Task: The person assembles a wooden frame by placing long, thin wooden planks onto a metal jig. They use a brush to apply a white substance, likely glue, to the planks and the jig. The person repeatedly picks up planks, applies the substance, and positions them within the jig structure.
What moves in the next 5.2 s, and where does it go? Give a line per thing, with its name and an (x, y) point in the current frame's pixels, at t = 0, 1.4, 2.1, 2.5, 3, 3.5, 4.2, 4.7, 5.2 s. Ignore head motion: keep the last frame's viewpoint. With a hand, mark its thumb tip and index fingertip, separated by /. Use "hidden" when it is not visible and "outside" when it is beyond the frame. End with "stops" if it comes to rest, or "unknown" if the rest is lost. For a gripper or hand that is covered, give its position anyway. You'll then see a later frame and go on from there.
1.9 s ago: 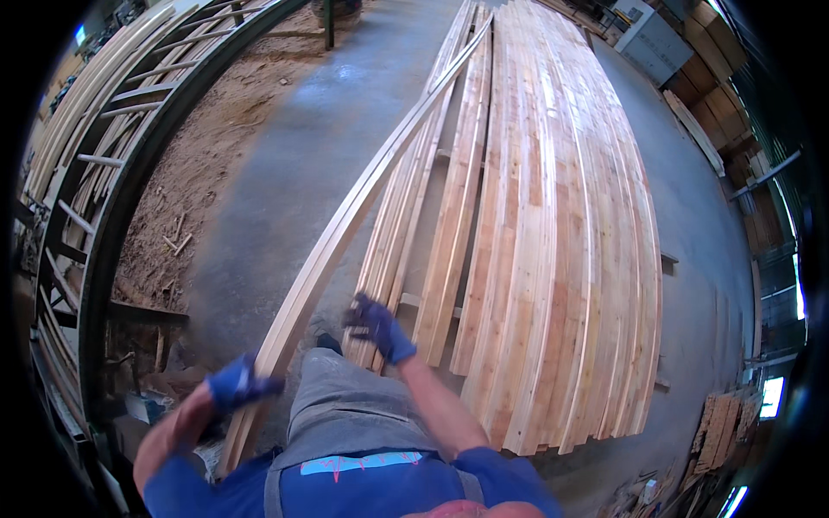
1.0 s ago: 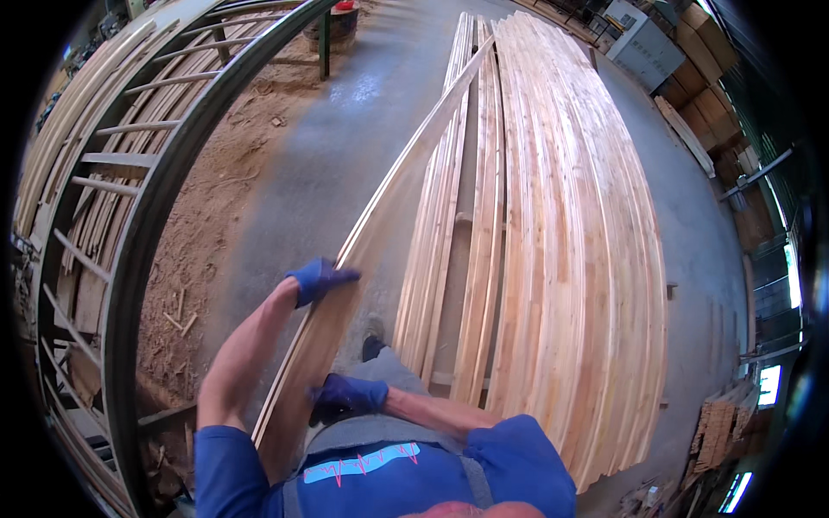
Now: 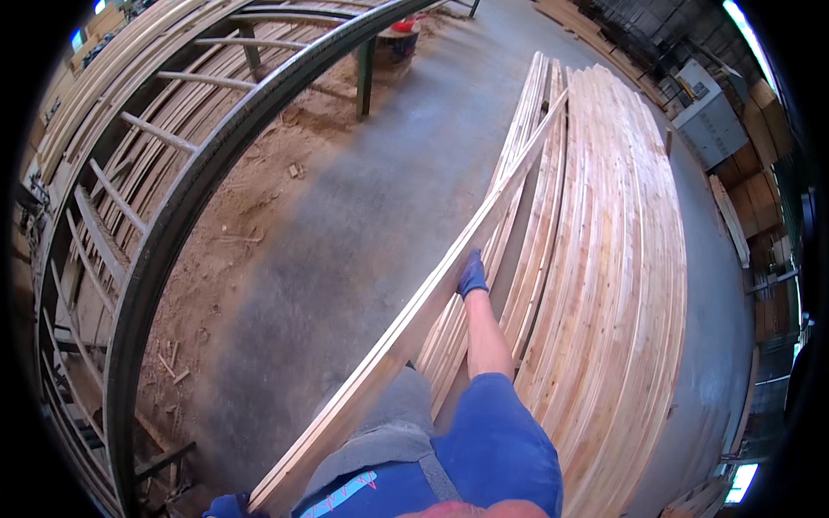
long wooden plank: (427, 308) (368, 361) (270, 213) (194, 186) (199, 202) (168, 179) (188, 162) (187, 182) (177, 155)
long wooden plank: (418, 298) (295, 395) (186, 200) (127, 160) (143, 185) (109, 152) (116, 131) stops
left hand: (262, 512)/(251, 502) outside (199, 510)/(183, 503) (132, 464)/(118, 455) (110, 395)/(102, 387) (103, 371)/(84, 347) (112, 392)/(99, 374) (112, 400)/(108, 388) (124, 278)/(121, 255)
right hand: (476, 248)/(458, 250) (380, 364)/(356, 358) (292, 198)/(269, 203) (224, 149)/(205, 157) (175, 165)/(179, 174) (176, 159)/(187, 164) (168, 153)/(171, 158) (183, 171)/(188, 171) (167, 170)/(171, 183)

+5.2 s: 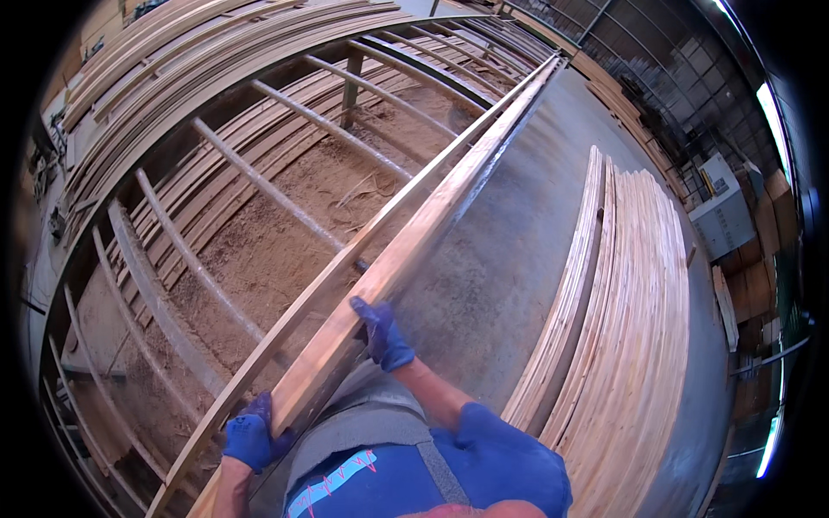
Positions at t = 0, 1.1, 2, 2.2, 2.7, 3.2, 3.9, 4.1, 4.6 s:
long wooden plank: (376, 285) (390, 225) (637, 312) (642, 327) (597, 319) (559, 304) (446, 164) (438, 154) (397, 189)
left hand: (290, 439)/(265, 397) (199, 304)/(197, 269) (354, 211)/(371, 181) (385, 200)/(400, 174) (456, 219)/(479, 198) (285, 278)/(297, 246) (152, 349)/(140, 333) (158, 354)/(147, 335) (203, 346)/(182, 329)
right hand: (357, 302)/(355, 315) (570, 214)/(551, 201) (651, 313)/(653, 292) (663, 330)/(667, 309) (665, 375)/(671, 357) (633, 301)/(633, 283) (499, 142)/(477, 129) (482, 132)/(458, 122) (462, 160)/(446, 165)

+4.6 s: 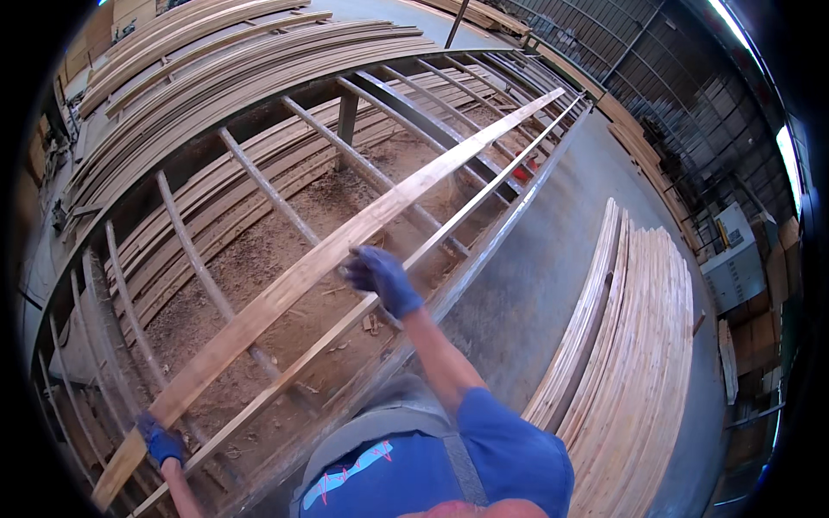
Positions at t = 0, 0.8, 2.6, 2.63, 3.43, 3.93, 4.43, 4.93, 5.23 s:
long wooden plank: (330, 253) (433, 180) (385, 232) (388, 222) (443, 177) (452, 175) (448, 184) (446, 186) (418, 201)
left hand: (155, 427)/(136, 412) (376, 236)/(359, 207) (399, 228)/(390, 205) (402, 225)/(393, 201) (387, 226)/(379, 200) (386, 233)/(376, 205) (384, 237)/(373, 209) (385, 235)/(374, 208) (391, 229)/(382, 209)
right hand: (370, 245)/(355, 248) (546, 219)/(539, 216) (515, 155)/(509, 158) (524, 153)/(517, 155) (470, 168)/(469, 170) (506, 152)/(502, 157) (510, 160)/(509, 167) (517, 153)/(515, 159) (512, 161)/(511, 156)

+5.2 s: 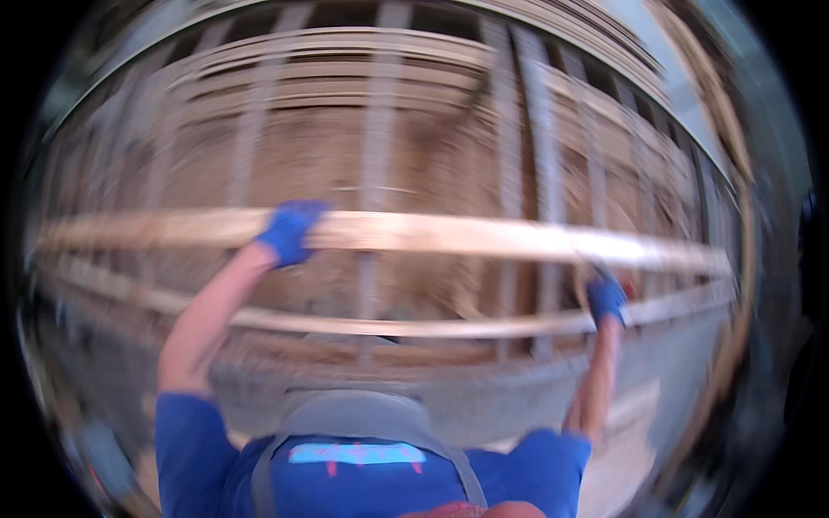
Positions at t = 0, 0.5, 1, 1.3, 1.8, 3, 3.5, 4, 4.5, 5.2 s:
long wooden plank: (389, 232) (369, 222) (390, 156) (432, 117) (221, 101) (153, 141) (147, 105) (111, 154) stops
long wooden plank: (389, 328) (389, 328) (389, 328) (389, 328) (247, 311) (146, 286) (151, 290) (187, 301) (374, 343) (195, 278)
left hand: (321, 241)/(330, 209) (218, 247)/(223, 196) (157, 196)/(156, 160) (200, 139)/(209, 109) (225, 248)/(226, 222) (183, 298)/(178, 293) (187, 308)/(182, 294) (185, 313)/(179, 291) (196, 301)/(192, 291) (213, 302)/(209, 293)
right hand: (589, 274)/(596, 266) (371, 245)/(375, 207) (358, 167)/(361, 150) (442, 117)/(443, 107) (312, 336)/(305, 316) (289, 120)/(285, 89) (264, 106)/(267, 92) (309, 325)/(323, 305) (296, 329)/(318, 318) (331, 295)/(352, 297)

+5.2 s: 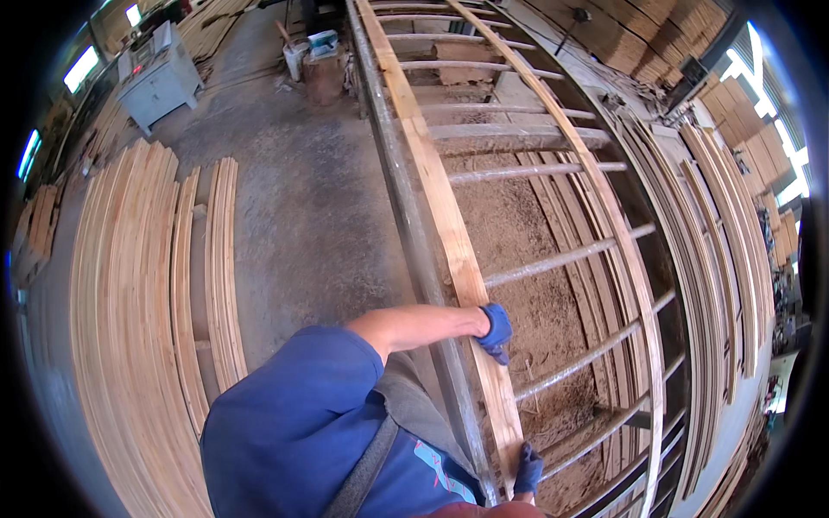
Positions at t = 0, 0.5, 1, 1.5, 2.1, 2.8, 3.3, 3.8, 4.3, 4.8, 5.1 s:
long wooden plank: (473, 298) (468, 290) (470, 293) (446, 270) (430, 208) (440, 114) stops
blue glue applicator box: (324, 43) (324, 43) (324, 43) (324, 43) (324, 43) (324, 43) (324, 43) (324, 43) (320, 51) (326, 10) outside
left hand: (504, 364)/(491, 342) (507, 365)/(494, 343) (501, 367)/(499, 338) (457, 330)/(462, 306) (457, 315)/(464, 296) (313, 139)/(316, 139) (244, 177)/(251, 182) (251, 106)/(255, 110) (240, 112)/(239, 120) (251, 97)/(254, 98) (265, 97)/(267, 102)
right hand: (527, 445)/(520, 453) (534, 445)/(523, 458) (502, 468)/(515, 468) (496, 478)/(507, 477) (508, 348)/(518, 343) (363, 104)/(368, 98) (320, 59)/(323, 58) (329, 35)/(330, 39) (321, 55)/(324, 61) (327, 16)/(330, 18) outside

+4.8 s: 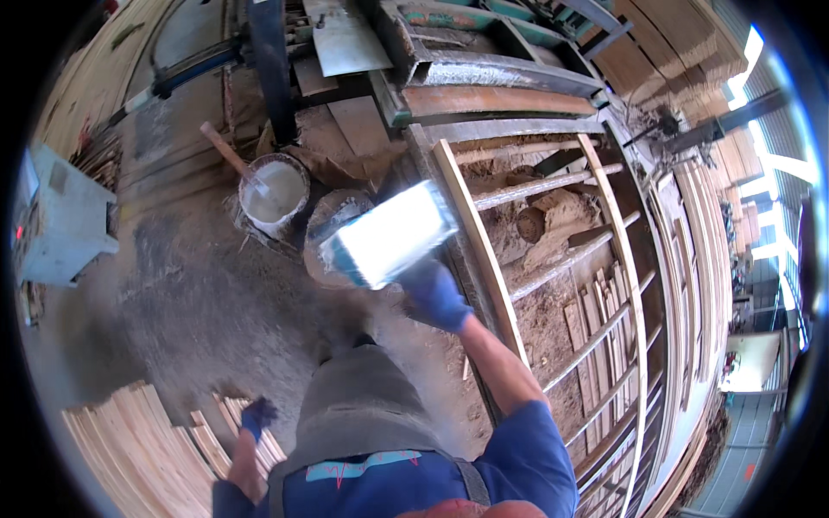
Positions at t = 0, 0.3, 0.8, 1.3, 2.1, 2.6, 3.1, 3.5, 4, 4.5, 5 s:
blue glue applicator box: (391, 236) (536, 304) (515, 200) (492, 141) (573, 457) (573, 517) outside outside outside outside outside
left hand: (259, 394)/(267, 397) (282, 386)/(291, 392) (299, 404)/(308, 409) (289, 399)/(299, 405) (361, 465)/(362, 463) outside outside outside outside outside outside
right hand: (403, 275)/(405, 271) (547, 337)/(542, 341) (522, 229)/(519, 245) (494, 168)/(494, 180) (569, 473)/(566, 471) outside outside outside outside outside outside

